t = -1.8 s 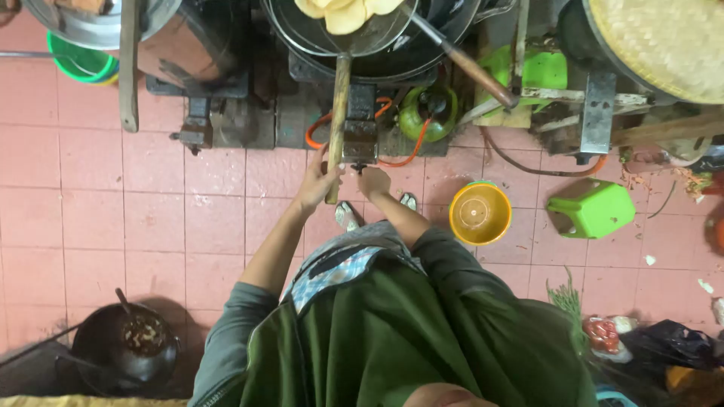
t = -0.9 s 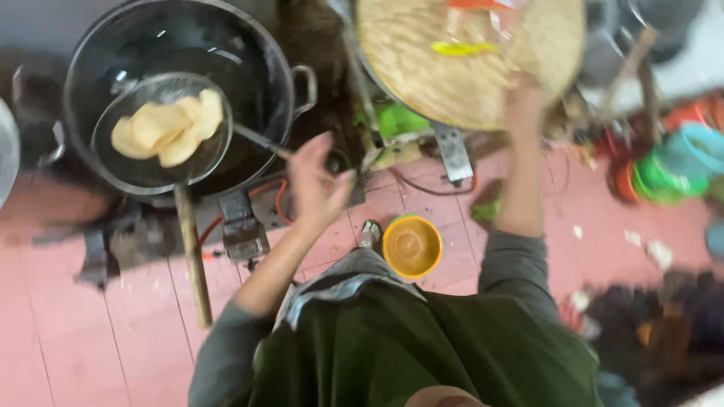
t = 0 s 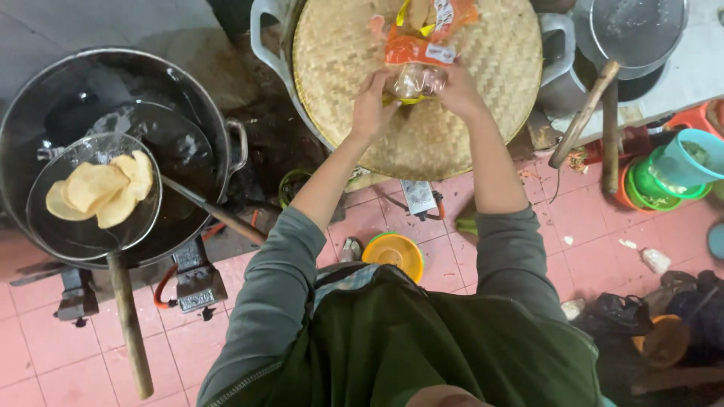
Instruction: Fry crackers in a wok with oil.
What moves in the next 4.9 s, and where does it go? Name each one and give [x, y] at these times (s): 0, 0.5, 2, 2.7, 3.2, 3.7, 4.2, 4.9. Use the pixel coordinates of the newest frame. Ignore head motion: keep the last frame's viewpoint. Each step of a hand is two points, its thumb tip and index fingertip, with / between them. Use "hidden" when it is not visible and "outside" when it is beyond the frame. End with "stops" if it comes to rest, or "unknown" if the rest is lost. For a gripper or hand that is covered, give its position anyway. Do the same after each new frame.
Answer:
orange and clear plastic cracker packet: [419, 47] [421, 46] [423, 46] [432, 44] [428, 42] [431, 43] [431, 51] [395, 59]
handful of raw crackers: hidden hidden [470, 75] [496, 83] [516, 77] [524, 78] [536, 71] [168, 199]
left hand: [395, 106]/[393, 73] [392, 104]/[395, 70] [397, 106]/[397, 71] [462, 109]/[466, 75] [466, 92]/[472, 89] [470, 95]/[478, 87] [453, 124]/[462, 100] [206, 298]/[182, 281]
right hand: [429, 77]/[427, 72] [422, 88]/[428, 51] [484, 87]/[494, 76] [492, 95]/[502, 83] [499, 88]/[510, 78] [509, 89]/[522, 80] [528, 76]/[535, 69] [231, 155]/[220, 153]

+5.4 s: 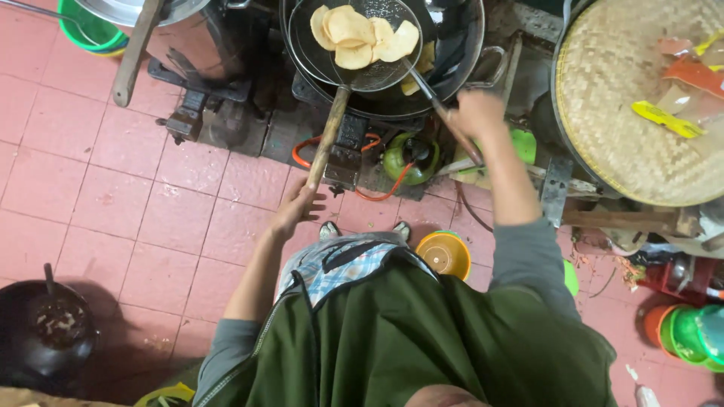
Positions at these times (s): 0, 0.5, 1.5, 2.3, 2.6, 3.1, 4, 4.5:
wire strainer with wooden handle: [346, 78] [332, 34] [350, 14] [330, 25] [334, 19] [353, 13] outside [361, 1]
long metal spatula: [425, 88] [442, 70] [413, 68] [413, 88] [431, 93] [418, 81] [460, 46] [415, 60]
handful of raw crackers: [419, 70] [419, 70] [377, 62] [360, 62] [369, 71] [389, 82] [393, 39] [383, 30]
pile of pale fried crackers: [362, 36] [337, 14] hidden hidden hidden hidden outside hidden
left hand: [312, 183]/[312, 177] [318, 167]/[313, 151] [333, 162]/[326, 144] [333, 161]/[325, 140] [331, 161]/[325, 140] [340, 153]/[335, 133] stops
right hand: [453, 116]/[462, 106] [516, 117]/[499, 93] [450, 122]/[450, 97] [464, 137]/[457, 109] [487, 143]/[483, 115] [456, 148]/[459, 119] [480, 117]/[486, 92] [437, 116]/[443, 94]

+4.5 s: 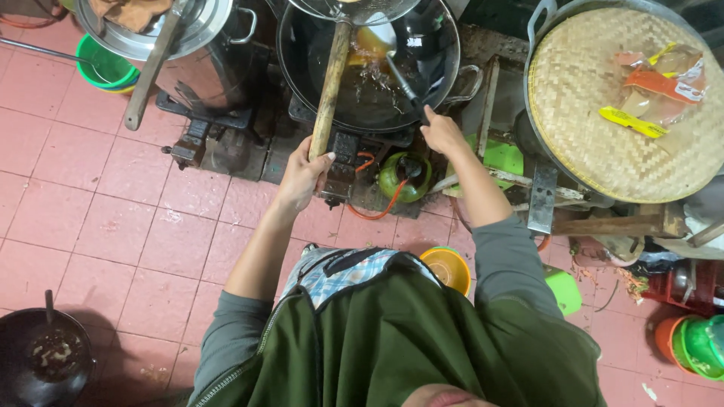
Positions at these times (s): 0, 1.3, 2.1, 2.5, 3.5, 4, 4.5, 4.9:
long metal spatula: [398, 75] [390, 94] [427, 55] [396, 71] [412, 77] [422, 64] [402, 77] [385, 86]
handful of raw crackers: [368, 47] [350, 74] [376, 47] [362, 53] [378, 68] [385, 65] [367, 60] [371, 54]
right hand: [423, 128]/[428, 109] [434, 147]/[434, 126] [448, 115]/[456, 94] [422, 121]/[426, 102] [441, 132]/[446, 112] [445, 123]/[451, 102] [429, 129]/[433, 110] [418, 134]/[420, 115]

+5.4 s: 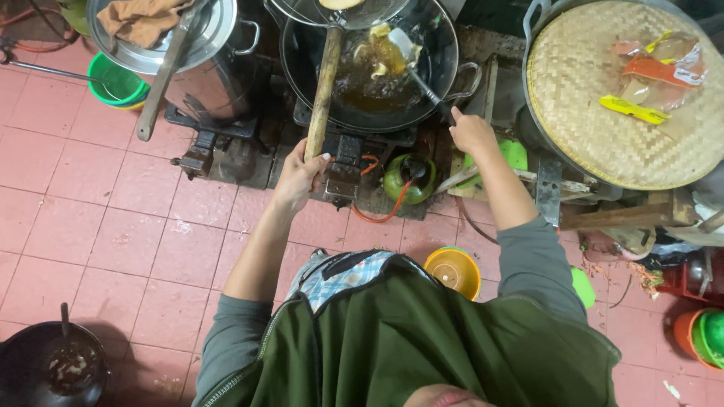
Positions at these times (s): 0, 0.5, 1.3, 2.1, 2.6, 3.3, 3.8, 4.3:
long metal spatula: [422, 84] [381, 57] [375, 71] [398, 65] [425, 89] [427, 66] [381, 104] [378, 68]
handful of raw crackers: [382, 54] [379, 56] [349, 76] [370, 70] [360, 65] [360, 69] [361, 77] [365, 75]
right hand: [453, 129]/[455, 110] [410, 114]/[414, 92] [405, 127]/[409, 106] [427, 125]/[431, 102] [454, 143]/[457, 122] [445, 124]/[451, 102] [423, 159]/[421, 138] [404, 121]/[407, 100]

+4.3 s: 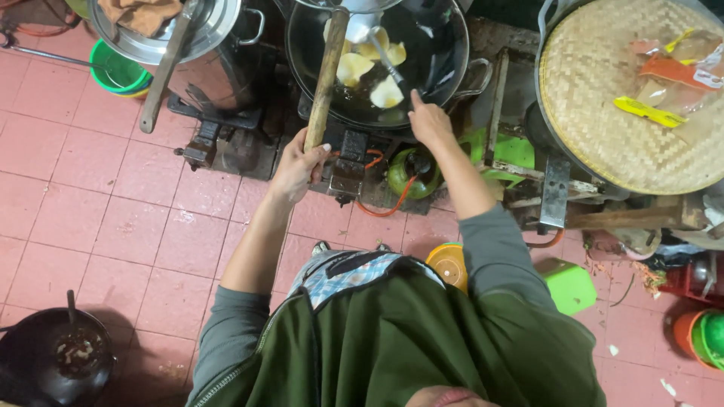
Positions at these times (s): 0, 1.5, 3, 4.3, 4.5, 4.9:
wire strainer with wooden handle: [342, 10] [327, 2] [314, 31] [379, 75] [384, 72] [386, 73]
long metal spatula: [385, 59] [388, 50] [401, 84] [480, 49] [463, 52] [497, 42]
handful of raw crackers: [371, 66] [365, 56] [370, 67] [411, 55] [410, 50] [415, 45]
pile of pale fried crackers: hidden hidden [331, 6] [377, 38] stops
left hand: [326, 147]/[323, 129] [319, 145]/[315, 127] [297, 146]/[292, 130] [372, 163]/[356, 131] [380, 163]/[362, 139] [380, 162]/[367, 142]
right hand: [409, 114]/[413, 92] [413, 106]/[417, 83] [436, 132]/[439, 115] [515, 115]/[514, 88] [500, 125]/[496, 95] [529, 122]/[530, 93]

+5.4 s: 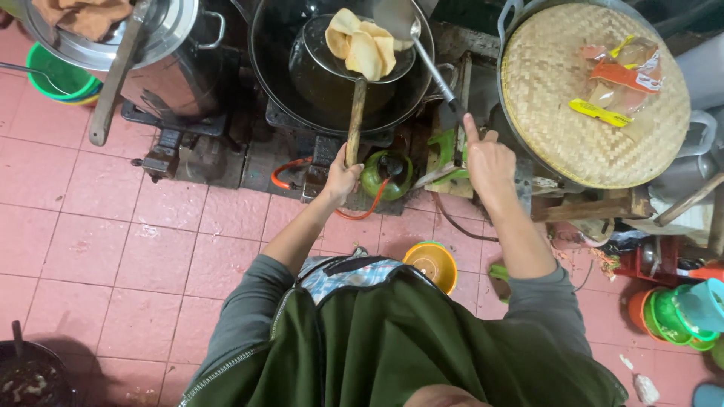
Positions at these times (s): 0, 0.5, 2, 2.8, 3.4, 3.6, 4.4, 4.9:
wire strainer with wooden handle: [361, 77] [344, 73] [335, 65] [328, 60] [329, 69] [318, 67] [270, 75] [284, 77]
long metal spatula: [430, 66] [443, 54] [423, 39] [445, 101] [396, 94] [381, 95] [334, 100] [334, 100]
pile of pale fried crackers: [361, 43] [351, 31] [343, 17] [338, 33] [343, 26] [333, 18] [267, 40] [284, 34]
left hand: [362, 162]/[348, 141] [340, 169]/[327, 144] [311, 177]/[302, 142] [313, 169]/[302, 140] [314, 181]/[299, 154] [310, 179]/[293, 152] [293, 185]/[275, 161] [298, 178]/[284, 165]
right hand: [470, 144]/[470, 114] [463, 128]/[471, 102] [481, 120]/[468, 94] [454, 193]/[463, 173] [418, 144]/[429, 147] [409, 159]/[408, 134] [599, 158]/[623, 137] [604, 164]/[634, 135]

